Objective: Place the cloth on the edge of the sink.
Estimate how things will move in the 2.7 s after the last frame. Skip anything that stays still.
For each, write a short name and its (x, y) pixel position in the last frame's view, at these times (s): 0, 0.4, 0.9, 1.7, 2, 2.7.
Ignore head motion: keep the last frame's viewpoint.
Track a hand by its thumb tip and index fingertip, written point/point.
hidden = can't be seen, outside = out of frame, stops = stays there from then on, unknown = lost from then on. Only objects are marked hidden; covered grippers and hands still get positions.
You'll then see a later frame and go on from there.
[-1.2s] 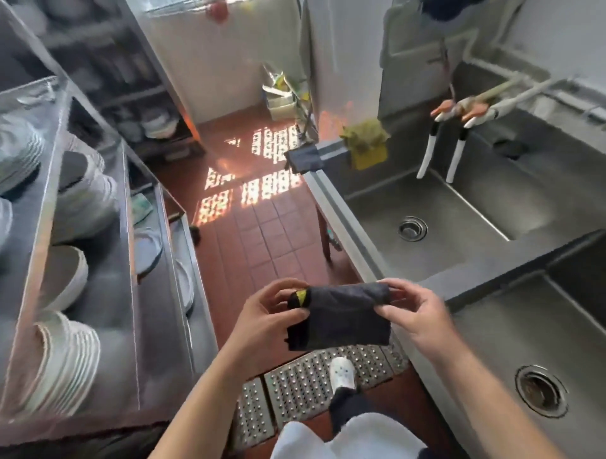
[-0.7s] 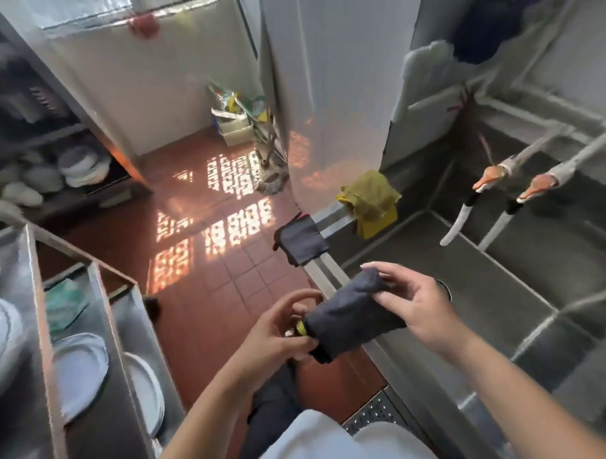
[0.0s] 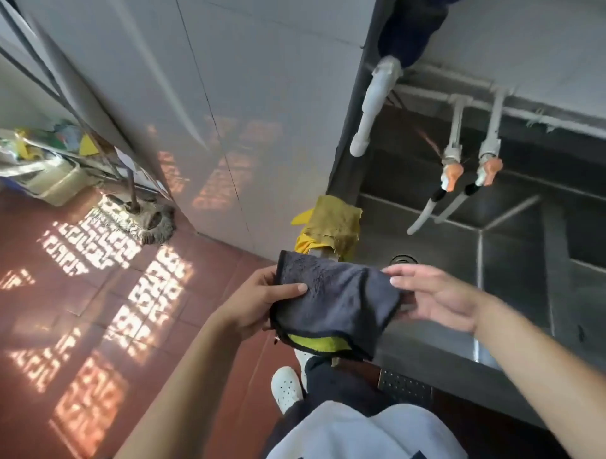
grey cloth with yellow underside: (335, 305) (321, 249) (332, 216) stops
grey cloth with pink underside: (308, 321) (308, 321) (308, 321) (308, 320) (309, 316) (336, 207)
left hand: (308, 292)/(313, 280) (299, 238)/(304, 226) (300, 224)/(296, 218) (292, 312)/(288, 302) (285, 306)/(287, 295) (317, 198)/(314, 191)
right hand: (389, 289)/(374, 277) (366, 237)/(365, 218) (367, 225)/(371, 217) (328, 316)/(336, 310) (333, 311)/(336, 305) (354, 204)/(359, 193)

